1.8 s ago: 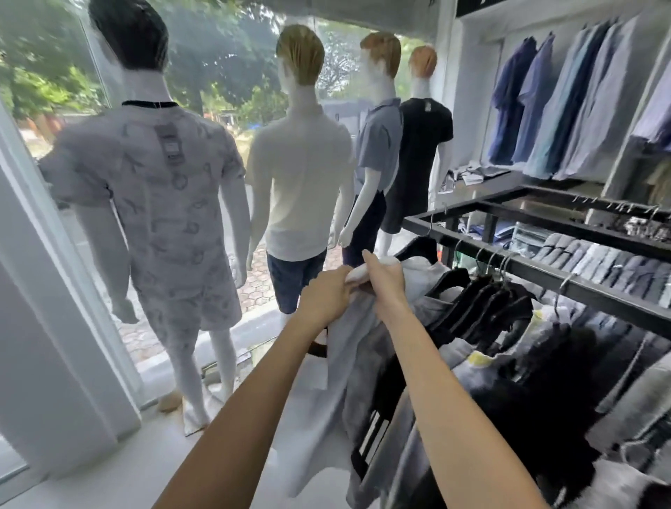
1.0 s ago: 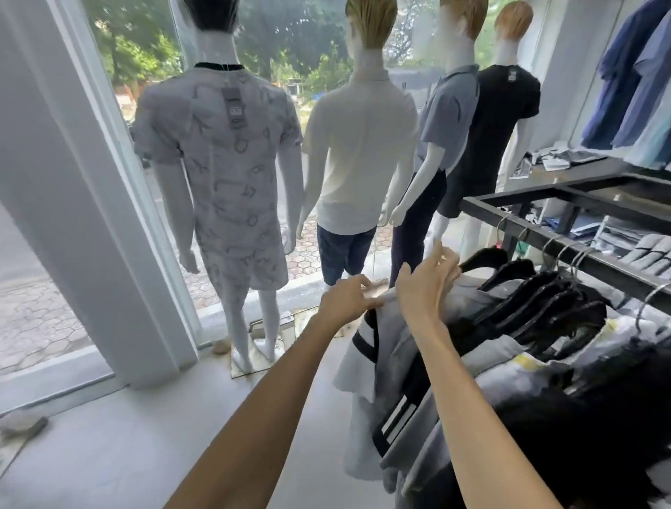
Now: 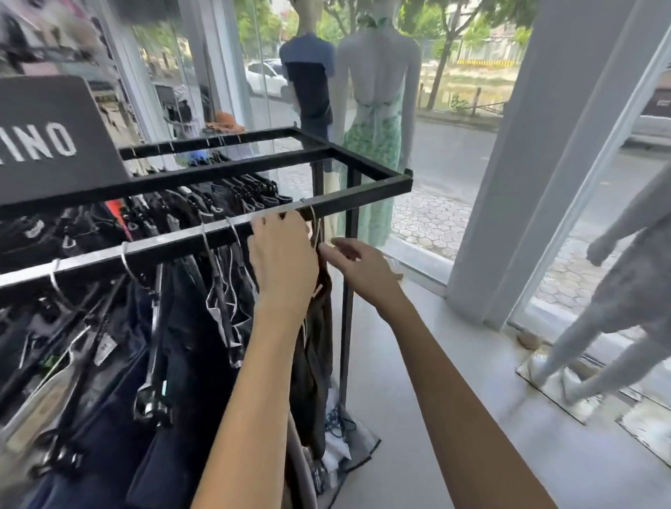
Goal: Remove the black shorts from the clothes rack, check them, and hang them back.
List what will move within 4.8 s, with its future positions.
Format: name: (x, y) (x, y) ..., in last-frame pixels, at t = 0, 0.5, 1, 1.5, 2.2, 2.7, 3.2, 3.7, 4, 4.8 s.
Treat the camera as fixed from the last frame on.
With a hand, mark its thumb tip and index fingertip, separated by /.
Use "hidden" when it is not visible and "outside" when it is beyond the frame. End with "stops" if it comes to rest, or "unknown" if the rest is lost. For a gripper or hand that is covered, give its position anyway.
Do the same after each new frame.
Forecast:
black shorts: (312, 352) (336, 340) (357, 338) (360, 333) (331, 329) (336, 327) (332, 331) (378, 318) (408, 319) (436, 306)
light gray shorts bunch: (236, 325) (278, 380) (317, 393) (317, 393) (330, 401) (325, 391) (316, 393) (320, 367) (333, 375) (335, 382)
left hand: (290, 236)/(297, 222) (284, 263)/(295, 253) (332, 293)/(328, 291) (316, 243)/(299, 239) (266, 303)/(232, 300) (244, 291)/(219, 290) (243, 294)/(216, 293) (249, 289)/(219, 290) (277, 290)/(238, 284) (283, 285)/(240, 285)
right hand: (321, 248)/(329, 243) (310, 259)/(304, 234) (320, 271)/(303, 255) (314, 272)/(296, 259) (305, 269)/(291, 249) (308, 274)/(291, 252) (302, 284)/(292, 268) (355, 246)/(353, 248) (377, 255)/(376, 254) (399, 231)/(416, 233)

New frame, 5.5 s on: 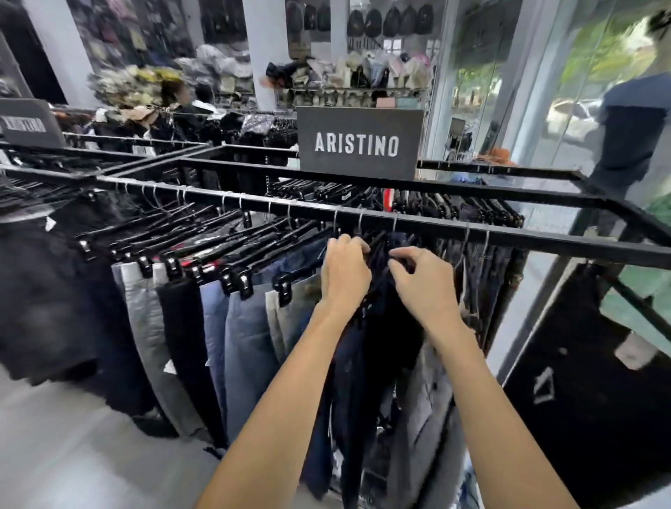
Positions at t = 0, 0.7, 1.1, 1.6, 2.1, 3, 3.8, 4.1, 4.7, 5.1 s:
black shorts: (191, 346) (191, 346) (221, 354) (242, 356) (221, 357) (212, 337) (299, 407) outside outside outside
blue shorts: (330, 388) (347, 354) stops
olive shorts with red label: hidden (128, 292) (128, 292) (164, 311) (151, 329) (138, 307) hidden hidden hidden hidden
left hand: (354, 255)/(365, 246) (233, 243)/(244, 237) (245, 275)/(236, 271) (249, 273)/(242, 276) (219, 262)/(228, 267) (219, 246)/(228, 235) (343, 285)/(342, 287) (552, 370)/(528, 362) outside outside
right hand: (392, 260)/(390, 252) (258, 253)/(260, 246) (237, 249)/(248, 251) (259, 273)/(257, 271) (224, 256)/(243, 272) (240, 255)/(261, 260) (382, 333)/(380, 339) (644, 469)/(623, 463) outside outside

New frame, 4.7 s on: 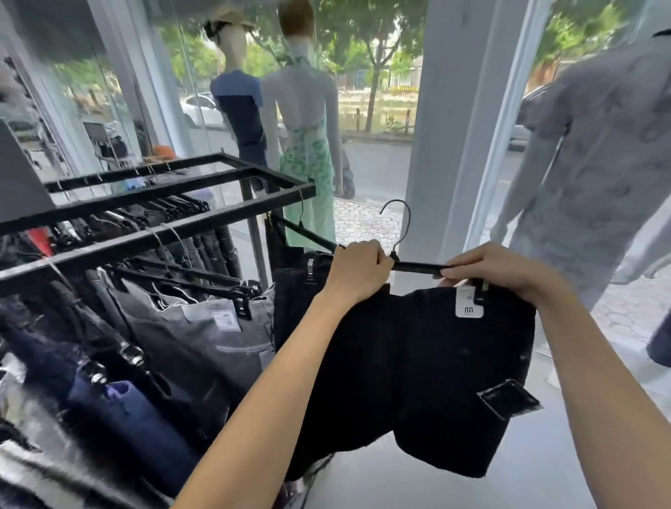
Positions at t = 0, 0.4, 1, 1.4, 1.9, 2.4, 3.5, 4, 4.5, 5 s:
black shorts: (404, 362) (446, 351) (341, 331) (293, 335) (275, 345) (275, 345) (275, 345) (275, 345) hidden hidden
light gray shorts bunch: (210, 357) (210, 357) (210, 357) (210, 357) (244, 413) (227, 375) stops
blue shorts: (131, 430) (131, 430) (131, 430) (131, 430) (131, 430) (124, 494) outside outside hidden hidden
left hand: (386, 254)/(383, 263) (398, 239)/(398, 247) (305, 237)/(306, 233) (268, 263)/(264, 258) (172, 268)/(197, 256) (3, 372)/outside outside outside outside outside
right hand: (443, 274)/(436, 276) (454, 243)/(455, 246) (340, 252)/(338, 253) (287, 255)/(284, 264) (216, 265)/(206, 261) (50, 362)/(24, 356) outside/(3, 356) outside outside outside

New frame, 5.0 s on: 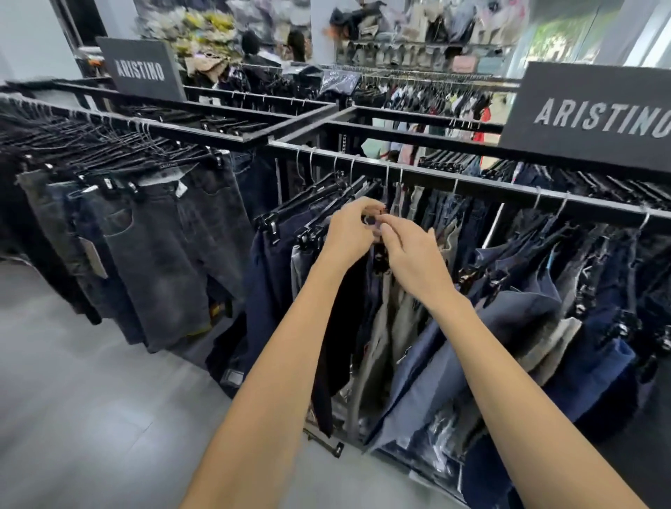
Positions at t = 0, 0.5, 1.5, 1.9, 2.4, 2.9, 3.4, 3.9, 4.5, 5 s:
black shorts: (338, 346) (330, 330) (434, 345) (609, 402) outside outside outside outside outside outside
khaki shorts: (372, 357) (385, 331) stops
olive shorts with red label: (404, 341) (413, 326) stops
left hand: (367, 231)/(381, 213) (324, 215)/(330, 215) (421, 203)/(418, 220) outside outside unknown
right hand: (386, 223)/(374, 218) (340, 207)/(348, 213) (505, 251)/(478, 243) outside unknown

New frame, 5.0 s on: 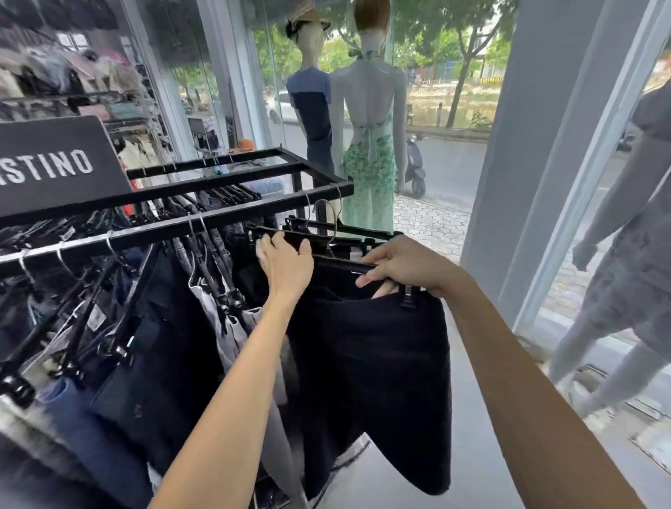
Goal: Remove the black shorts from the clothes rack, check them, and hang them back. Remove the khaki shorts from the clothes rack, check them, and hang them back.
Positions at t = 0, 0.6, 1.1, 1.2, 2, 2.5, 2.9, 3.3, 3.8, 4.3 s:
black shorts: (362, 367) (323, 352) (321, 352) (318, 353) (324, 311) stops
light gray shorts bunch: (262, 399) (262, 399) (262, 399) (257, 403) (84, 458) (62, 479) (92, 466) (87, 465) (39, 486) (23, 494)
left hand: (304, 239)/(281, 235) (281, 260)/(275, 254) (245, 260)/(258, 248) (217, 260)/(229, 248) (49, 333)/(70, 339) outside/(28, 323) (8, 341)/outside outside/(4, 335) (8, 349)/(11, 351) outside
right hand: (369, 282)/(362, 269) (292, 262)/(292, 264) (276, 251)/(277, 238) (245, 252)/(248, 241) (56, 330)/(50, 337) (58, 314)/(95, 292) (62, 339)/(60, 320) (56, 334)/(43, 332) outside/(33, 344) outside/(43, 316)

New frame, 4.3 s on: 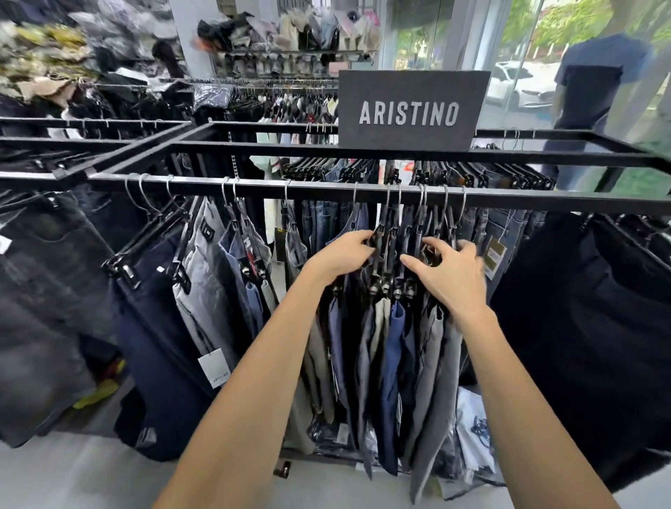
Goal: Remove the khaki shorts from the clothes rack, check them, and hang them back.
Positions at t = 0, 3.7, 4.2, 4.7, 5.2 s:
khaki shorts: hidden (119, 462) (149, 467) (209, 426) (261, 360)
olive shorts with red label: (315, 362) (315, 362) (283, 319) (218, 309) (208, 339)
left hand: (367, 253)/(373, 237) (108, 274)/(117, 286) (211, 236)/(219, 248) (220, 187)/(236, 218) (256, 164)/(273, 172)
right hand: (402, 257)/(423, 244) (57, 347)/(47, 355) (107, 339)/(89, 357) (193, 296)/(179, 311) (246, 235)/(235, 235)

